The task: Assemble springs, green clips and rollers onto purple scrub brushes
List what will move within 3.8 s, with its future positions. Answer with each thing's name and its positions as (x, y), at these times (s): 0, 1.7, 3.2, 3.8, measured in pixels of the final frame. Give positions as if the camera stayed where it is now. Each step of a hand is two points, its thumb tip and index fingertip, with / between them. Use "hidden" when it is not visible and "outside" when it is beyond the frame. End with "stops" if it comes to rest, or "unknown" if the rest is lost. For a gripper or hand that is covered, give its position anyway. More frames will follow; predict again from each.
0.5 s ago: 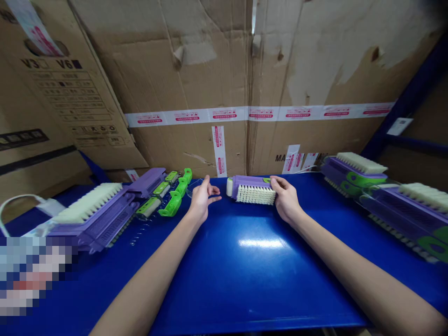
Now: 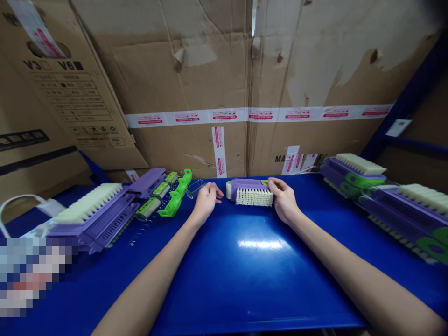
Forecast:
clear plastic roller cover: (195, 188) (212, 189) (224, 193) (224, 195)
left hand: (217, 183)/(219, 191) (209, 179)/(212, 181) (233, 203)/(228, 186) (232, 207)/(228, 188)
right hand: (270, 180)/(269, 180) (269, 180)/(268, 179) (266, 182)/(265, 180) (264, 186)/(259, 181)

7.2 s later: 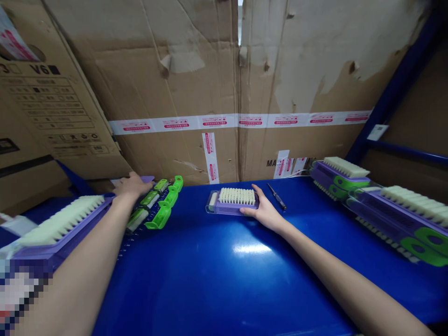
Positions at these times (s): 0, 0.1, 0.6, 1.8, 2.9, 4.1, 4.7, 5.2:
purple scrub brush with green clip and roller: (234, 202) (235, 201) (234, 202) (249, 190) (172, 158) (144, 180) (142, 182) (142, 184)
clear plastic roller cover: (211, 203) (212, 202) (212, 203) (225, 193) (165, 134) (150, 176) (148, 179) (148, 180)
purple scrub brush body: (145, 180) (145, 180) (143, 178) (208, 184) (201, 189) stops
left hand: (156, 182)/(134, 177) (155, 184)/(134, 179) (152, 183)/(130, 176) (212, 183)/(201, 180) (184, 154)/(156, 138) (153, 181)/(139, 175) (152, 180)/(138, 177) (150, 181)/(136, 178)
right hand: (241, 209)/(252, 184) (241, 209)/(252, 184) (241, 209)/(251, 184) (254, 195)/(265, 173) (246, 195)/(251, 182) (243, 198)/(248, 184) stops

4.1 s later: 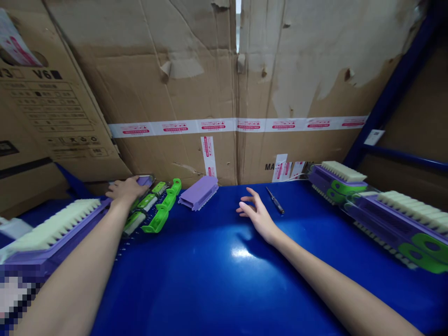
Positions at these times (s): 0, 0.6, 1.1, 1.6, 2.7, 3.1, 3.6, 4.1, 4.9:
purple scrub brush with green clip and roller: (142, 183) (140, 185) (140, 187) (142, 188) (130, 198) stops
purple scrub brush body: (199, 192) (199, 192) (199, 192) (199, 192) (209, 187) (210, 189) (214, 190) (232, 204) (229, 199)
left hand: (151, 183)/(137, 177) (150, 183)/(136, 179) (148, 184)/(135, 181) (150, 182)/(138, 180) (215, 197)/(204, 179) (214, 198)/(205, 181) (217, 200)/(210, 182) (226, 217)/(230, 197) (219, 207)/(221, 193)
right hand: (241, 202)/(245, 187) (240, 202)/(244, 188) (240, 202)/(244, 189) (240, 203)/(243, 190) (239, 204)/(243, 190) (239, 204)/(242, 190) (239, 204)/(242, 189) (241, 202)/(249, 188) (244, 207)/(252, 181)

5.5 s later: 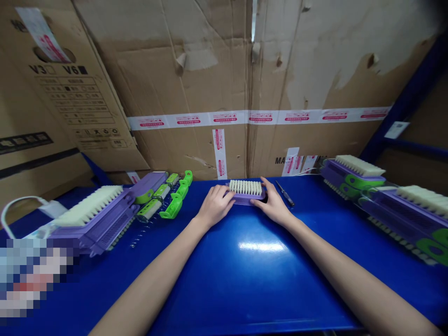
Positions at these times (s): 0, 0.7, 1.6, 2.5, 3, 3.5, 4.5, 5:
green plastic clip: (171, 208) (171, 208) (171, 208) (176, 197) (221, 194) (224, 182) (254, 190) (267, 194)
left hand: (234, 200)/(234, 194) (232, 199)/(233, 194) (223, 193)/(225, 187) (188, 204)/(192, 201) (223, 203)/(227, 200) (227, 189)/(228, 191) (238, 201)/(238, 187) (232, 201)/(235, 189)
right hand: (252, 199)/(259, 176) (254, 199)/(259, 176) (253, 199)/(258, 177) (254, 199)/(258, 178) (254, 196)/(254, 178) (248, 203)/(244, 188) unknown

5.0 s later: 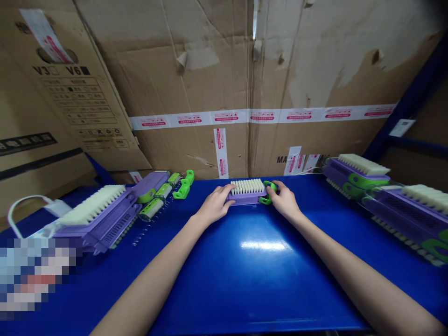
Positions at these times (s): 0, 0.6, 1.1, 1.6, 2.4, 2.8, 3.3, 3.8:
purple scrub brush body: (246, 192) (246, 194) (246, 195) (245, 196) (244, 196) (244, 201) (240, 200) (238, 199)
green plastic clip: (268, 193) (265, 201) (267, 202) (262, 205) (260, 206) (258, 212) (257, 201) (254, 201)
left hand: (233, 201)/(236, 188) (231, 201)/(236, 190) (232, 202)/(236, 191) (229, 201)/(234, 190) (236, 207)/(235, 185) (246, 214)/(244, 187) (244, 210)/(241, 187) (237, 208)/(241, 188)
right hand: (268, 187)/(270, 182) (269, 187)/(267, 193) (268, 185)/(266, 190) (258, 194)/(262, 179) (251, 209)/(253, 179) (244, 216)/(245, 181) (244, 215)/(251, 177) (254, 198)/(255, 177)

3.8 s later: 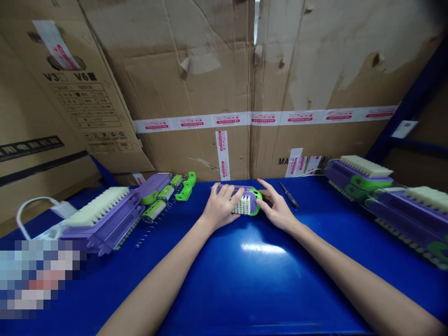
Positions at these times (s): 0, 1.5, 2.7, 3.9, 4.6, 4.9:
purple scrub brush body: (241, 201) (241, 199) (224, 189) (237, 191) (240, 190) (241, 190)
green plastic clip: (256, 203) (254, 199) (234, 193) (248, 196) (252, 197) (253, 196)
left hand: (240, 209)/(244, 190) (246, 211)/(242, 186) (229, 194)/(212, 180) (235, 198)/(227, 181) (237, 199)/(230, 177) (238, 200)/(231, 177)

